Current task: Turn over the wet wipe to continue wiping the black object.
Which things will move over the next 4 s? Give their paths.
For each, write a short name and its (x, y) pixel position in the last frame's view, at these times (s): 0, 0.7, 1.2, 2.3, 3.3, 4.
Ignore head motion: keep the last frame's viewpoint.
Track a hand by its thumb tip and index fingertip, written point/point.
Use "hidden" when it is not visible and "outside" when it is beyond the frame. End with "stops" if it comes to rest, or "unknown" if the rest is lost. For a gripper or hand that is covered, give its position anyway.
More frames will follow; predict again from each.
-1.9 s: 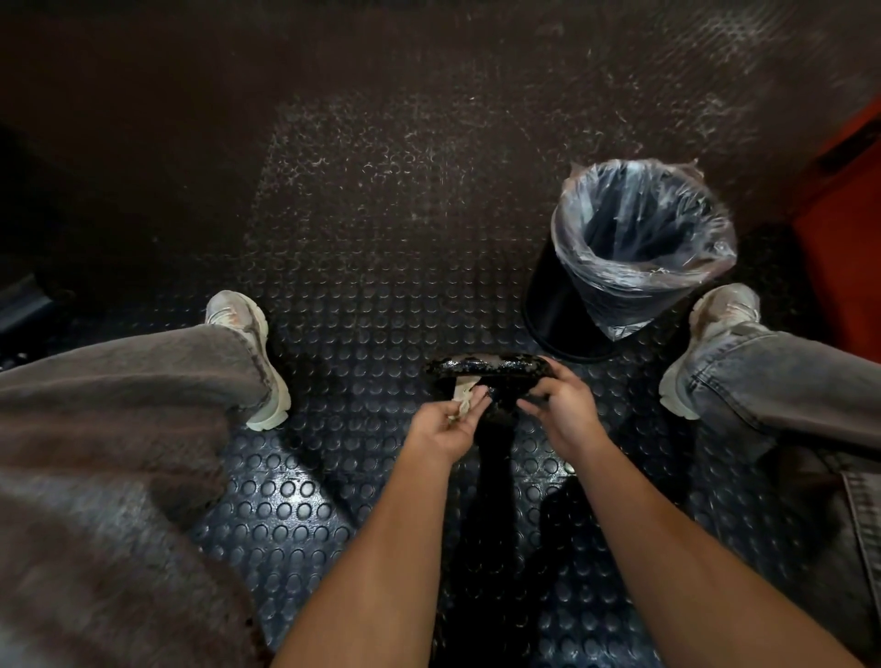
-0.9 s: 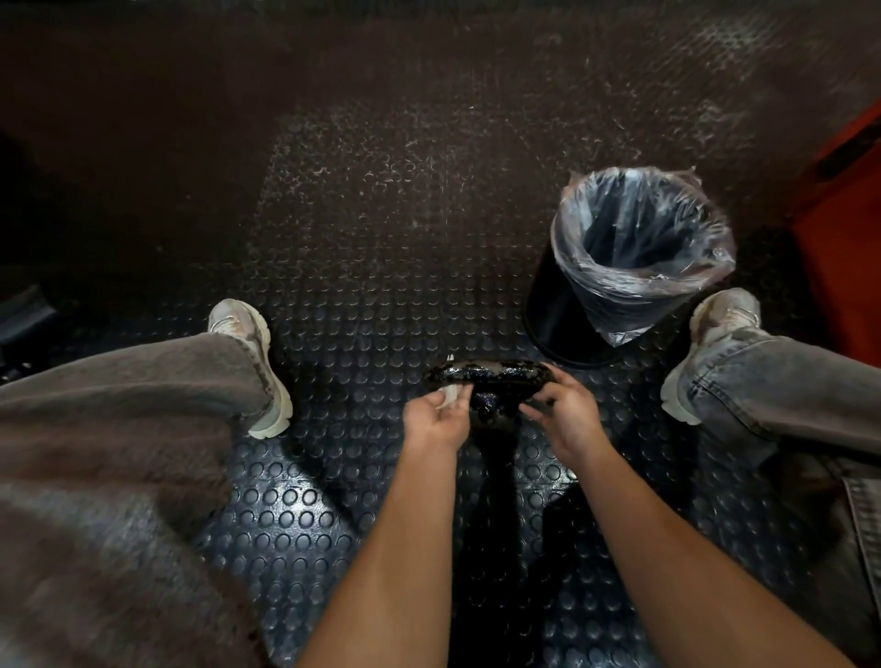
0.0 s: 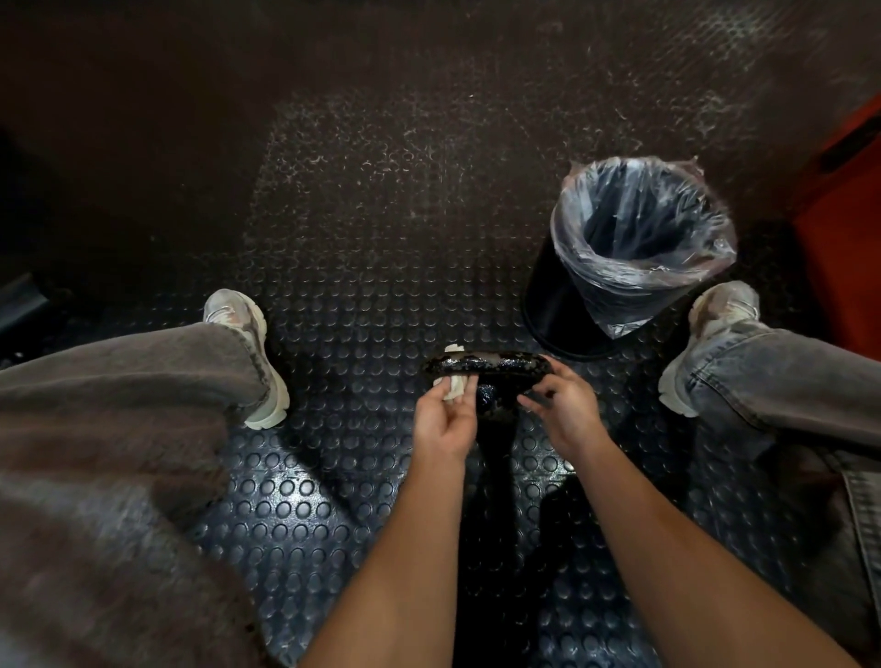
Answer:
left hand: (453, 385)/(456, 373) (452, 389)/(434, 390) (440, 374)/(450, 374) (432, 388)/(445, 390) (449, 372)/(451, 371) (443, 392)/(451, 380)

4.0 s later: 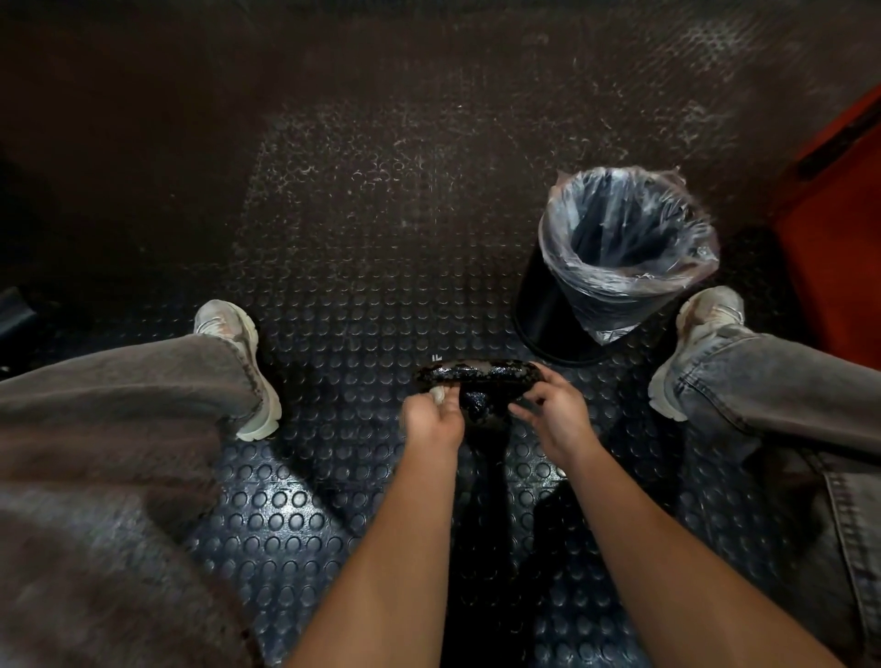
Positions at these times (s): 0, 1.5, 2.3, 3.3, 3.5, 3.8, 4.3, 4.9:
left hand: (435, 401)/(442, 388) (431, 412)/(436, 407) (435, 407)/(443, 400) (429, 395)/(398, 380) (425, 397)/(391, 382) (427, 407)/(449, 399) (428, 395)/(394, 376) (441, 398)/(438, 388)

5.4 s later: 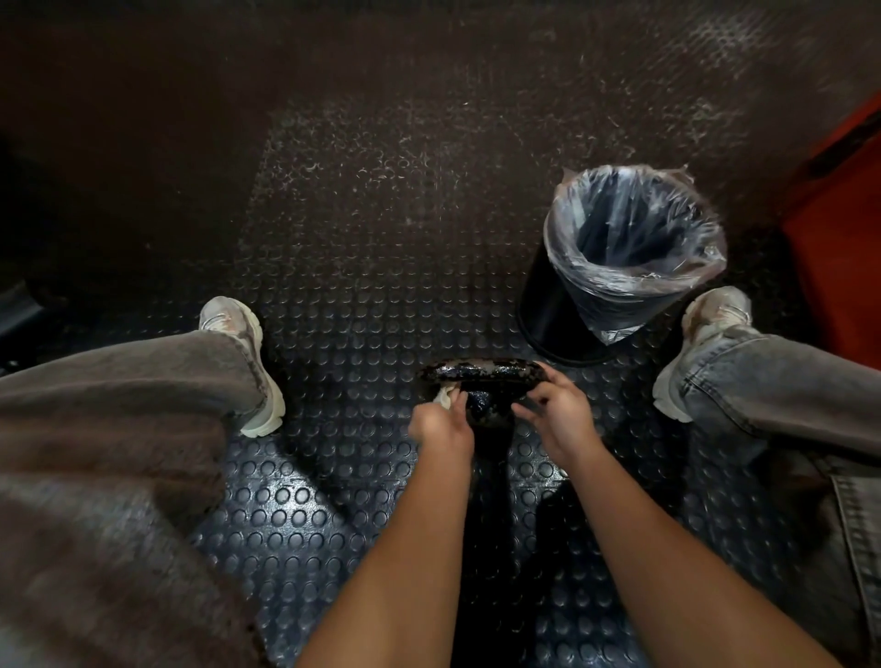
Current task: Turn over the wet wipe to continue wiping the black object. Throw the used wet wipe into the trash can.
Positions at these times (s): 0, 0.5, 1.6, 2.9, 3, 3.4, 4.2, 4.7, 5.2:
white wet wipe: (445, 397) (452, 390) (439, 390) (440, 391) (447, 384) (460, 390) (444, 388) (477, 358) (559, 218)
left hand: (435, 416)/(440, 413) (434, 392)/(404, 382) (429, 400)/(399, 392) (437, 402)/(440, 393) (436, 393)/(432, 389) (439, 389)/(404, 370) (437, 397)/(405, 387) (451, 354)/(467, 331) (535, 205)/(527, 205)
right hand: (531, 397)/(526, 370) (531, 397)/(525, 370) (531, 396)/(526, 369) (531, 396)/(527, 370) (531, 397)/(527, 371) (531, 397)/(527, 370) (534, 396)/(530, 368) (537, 347)/(531, 334) (589, 218)/(584, 216)

